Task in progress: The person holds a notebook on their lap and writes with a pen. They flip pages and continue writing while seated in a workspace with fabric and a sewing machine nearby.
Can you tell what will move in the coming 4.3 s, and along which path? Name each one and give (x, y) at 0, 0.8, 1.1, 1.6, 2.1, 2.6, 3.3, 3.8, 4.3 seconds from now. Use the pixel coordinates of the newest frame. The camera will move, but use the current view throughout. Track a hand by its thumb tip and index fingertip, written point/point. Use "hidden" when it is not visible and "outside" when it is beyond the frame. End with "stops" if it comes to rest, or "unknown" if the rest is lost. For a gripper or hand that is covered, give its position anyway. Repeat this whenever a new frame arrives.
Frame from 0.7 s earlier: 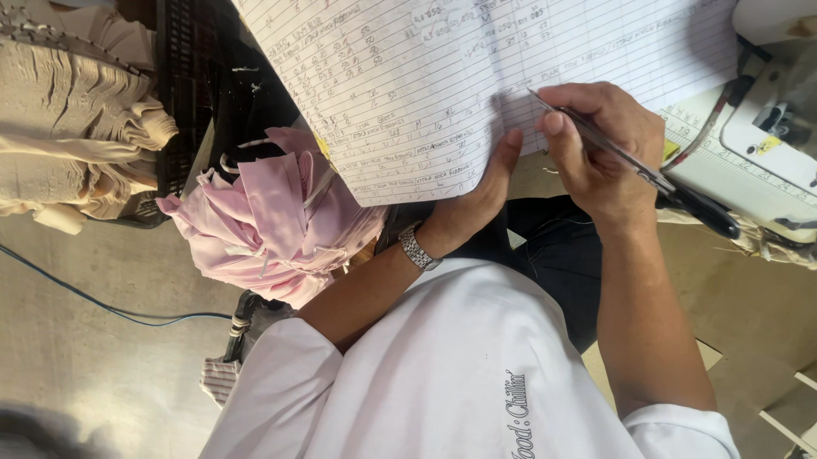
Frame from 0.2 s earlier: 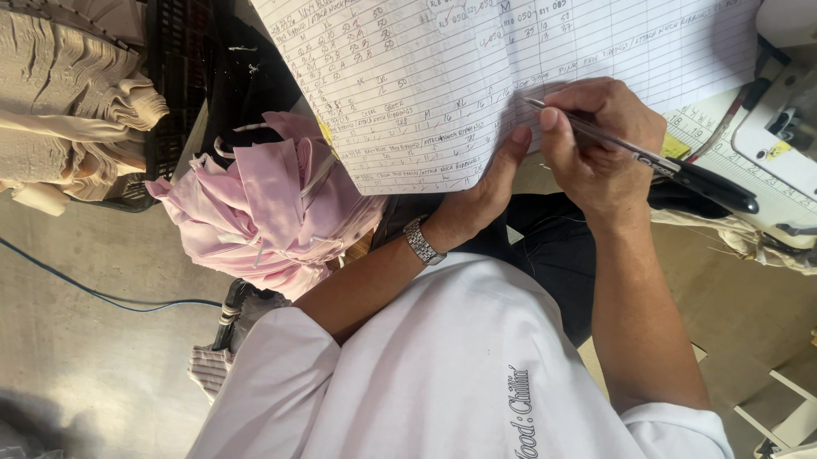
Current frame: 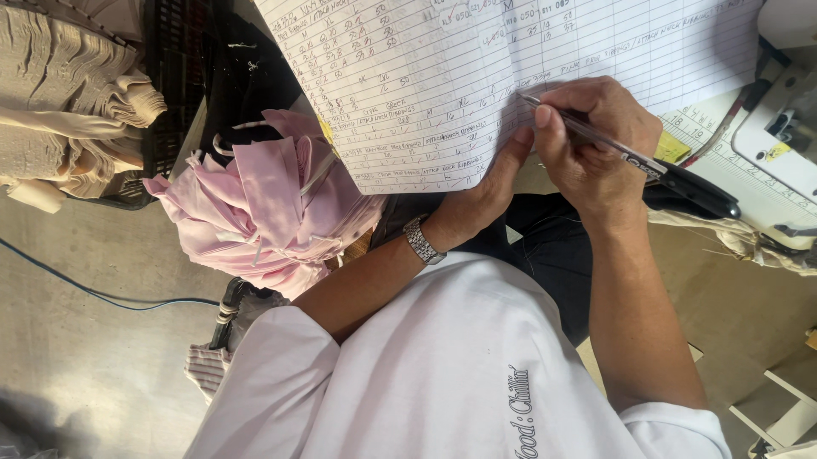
clear ballpoint pen with black cap: (632, 156) (655, 165) (624, 175) (622, 175) (663, 170) (643, 167) (653, 166) (690, 188) (477, 90)
open lined notebook: (500, 59) (499, 64) (499, 64) (499, 64) (498, 64) (499, 65) (498, 71) (490, 67) (471, 82)
left hand: (536, 140)/(544, 106) (539, 144)/(544, 110) (535, 157)/(540, 137) (532, 156)/(537, 155) (533, 158)/(527, 156) (531, 157)/(530, 153) (531, 159)/(520, 172) (521, 173)/(520, 164) (469, 204)/(466, 160)
right hand: (541, 114)/(551, 109) (556, 118)/(568, 118) (540, 125)/(552, 123) (544, 122)/(554, 121) (567, 120)/(581, 120) (561, 116)/(572, 118) (570, 113)/(580, 117) (634, 108)/(631, 103) (597, 176)/(594, 198)

